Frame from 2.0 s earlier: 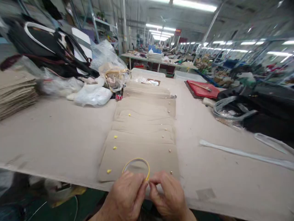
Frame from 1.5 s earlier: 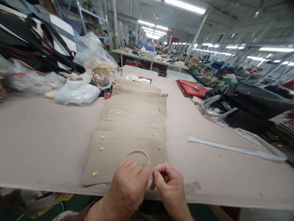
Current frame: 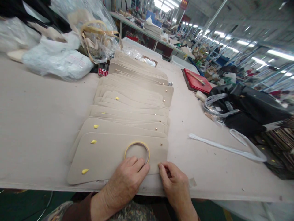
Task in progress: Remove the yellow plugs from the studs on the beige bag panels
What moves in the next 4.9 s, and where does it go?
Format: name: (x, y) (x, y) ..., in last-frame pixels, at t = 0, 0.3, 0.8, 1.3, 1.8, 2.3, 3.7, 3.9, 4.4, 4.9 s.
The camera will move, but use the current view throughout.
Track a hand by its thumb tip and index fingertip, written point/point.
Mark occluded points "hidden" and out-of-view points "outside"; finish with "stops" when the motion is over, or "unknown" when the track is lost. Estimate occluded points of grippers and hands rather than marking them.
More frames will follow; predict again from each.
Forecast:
yellow tape roll: (137, 155) (137, 155) (136, 160) (136, 161) (138, 160) (140, 151) (135, 151) (136, 155) (134, 160) (132, 147)
beige bag panel: (119, 157) (119, 157) (119, 157) (119, 157) (119, 157) (119, 157) (123, 163) (123, 168) (120, 174) (122, 172)
left hand: (144, 171)/(147, 170) (143, 173)/(151, 170) (143, 174)/(150, 161) (142, 177)/(149, 165) (150, 171)/(150, 177) (150, 164)/(150, 164) (142, 166)/(151, 159) (144, 168)/(147, 152) (143, 177)/(149, 175) (142, 158)/(146, 158)
right hand: (161, 165)/(159, 169) (160, 162)/(160, 171) (152, 177)/(146, 177) (153, 176)/(145, 180) (158, 169)/(154, 174) (162, 149)/(161, 151) (159, 161)/(159, 164) (158, 165)/(155, 159) (155, 173)/(148, 179) (170, 150)/(167, 152)

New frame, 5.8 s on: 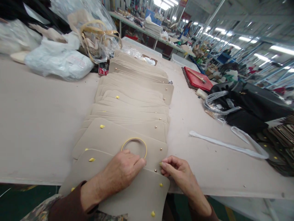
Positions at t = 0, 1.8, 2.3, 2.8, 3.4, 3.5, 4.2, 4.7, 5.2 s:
yellow tape roll: (134, 150) hidden (131, 140) (134, 142) (144, 147) (139, 142) (140, 143) (140, 144) (132, 131)
beige bag panel: (117, 186) (111, 176) (111, 176) (111, 176) (111, 176) (111, 176) (111, 176) (111, 176) (113, 173)

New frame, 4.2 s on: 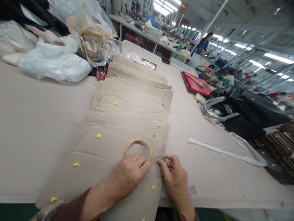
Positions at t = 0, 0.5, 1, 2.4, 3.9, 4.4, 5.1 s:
yellow tape roll: (138, 152) (138, 153) (130, 141) (141, 131) (136, 132) stops
beige bag panel: (105, 193) (105, 193) (108, 190) (118, 171) (117, 183) stops
beige bag panel: (119, 150) (119, 150) (118, 149) (111, 139) (113, 145) stops
beige bag panel: (142, 137) (142, 137) (142, 137) (142, 137) (142, 137) (142, 137) (147, 162)
left hand: (147, 168)/(147, 170) (146, 167)/(146, 170) (138, 154)/(141, 154) (146, 144)/(151, 141) (143, 144)/(143, 147) (142, 143)/(143, 147) (144, 144)/(151, 140)
right hand: (161, 161)/(162, 160) (160, 160)/(158, 164) (164, 161)/(164, 157) (154, 145)/(147, 147) (158, 157)/(156, 161) (160, 159)/(158, 159) (159, 165)/(158, 171)

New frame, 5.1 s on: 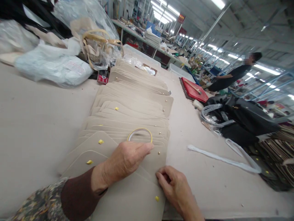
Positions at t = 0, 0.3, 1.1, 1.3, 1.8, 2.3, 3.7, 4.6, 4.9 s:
yellow tape roll: (140, 139) (142, 144) (145, 151) (141, 146) (141, 146) (137, 140) (145, 147) (141, 151) (141, 154)
beige bag panel: (153, 157) (153, 157) (153, 157) (153, 157) (153, 157) (152, 161) hidden (158, 185) hidden
left hand: (146, 153)/(153, 149) (149, 159)/(155, 146) (150, 167)/(150, 172) (149, 161)/(148, 166) (147, 161)/(147, 165) (145, 152)/(145, 156) (151, 164)/(158, 158) (145, 165)/(146, 171) (145, 169)/(146, 174)
right hand: (159, 174)/(158, 181) (164, 166)/(160, 161) (159, 158)/(158, 163) (165, 158)/(162, 160) (160, 157)/(160, 155) (162, 160)/(159, 160) (159, 163)/(153, 165) (165, 161)/(164, 164) (159, 173)/(160, 178)

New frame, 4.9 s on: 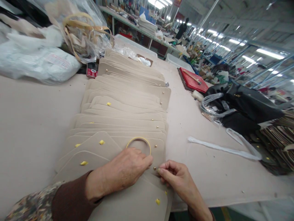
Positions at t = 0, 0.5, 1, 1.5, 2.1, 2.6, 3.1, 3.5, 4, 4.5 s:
yellow tape roll: (138, 149) (138, 149) (137, 148) (140, 148) (140, 146) (137, 141) (136, 141) (136, 141) (133, 135) (140, 144)
beige bag panel: (156, 153) (156, 153) (156, 153) (156, 153) (156, 153) (156, 153) (156, 153) (156, 153) (145, 165) (148, 172)
left hand: (143, 164)/(144, 169) (146, 164)/(144, 168) (145, 162)/(145, 166) (148, 163)/(157, 151) (148, 161)/(148, 167) (144, 155)/(144, 158) (143, 155)/(143, 159) (142, 154)/(144, 159) (141, 146)/(142, 150) (148, 160)/(157, 150)
right hand: (158, 168)/(159, 173) (159, 168)/(159, 163) (156, 167)/(152, 169) (160, 167)/(155, 164) (157, 162)/(152, 165) (158, 155)/(156, 157) (158, 154)/(158, 153) (156, 152)/(154, 154) (155, 166)/(154, 173) (160, 160)/(154, 156)

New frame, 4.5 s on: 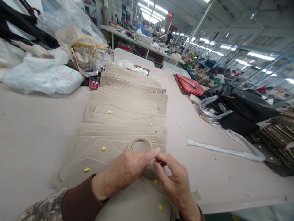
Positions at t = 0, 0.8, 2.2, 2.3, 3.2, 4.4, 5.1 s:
yellow tape roll: (140, 149) (144, 152) (140, 155) (140, 155) (141, 151) (136, 144) (132, 137)
left hand: (148, 164)/(156, 153) (149, 166)/(149, 172) (146, 171)/(145, 175) (146, 171)/(145, 175) (149, 166)/(155, 156) (144, 157)/(145, 161) (141, 148)/(141, 151)
right hand: (159, 163)/(154, 159) (158, 159)/(157, 163) (161, 180)/(158, 182) (161, 179)/(157, 180) (158, 165)/(152, 160) (158, 153)/(156, 156) (159, 154)/(156, 154)

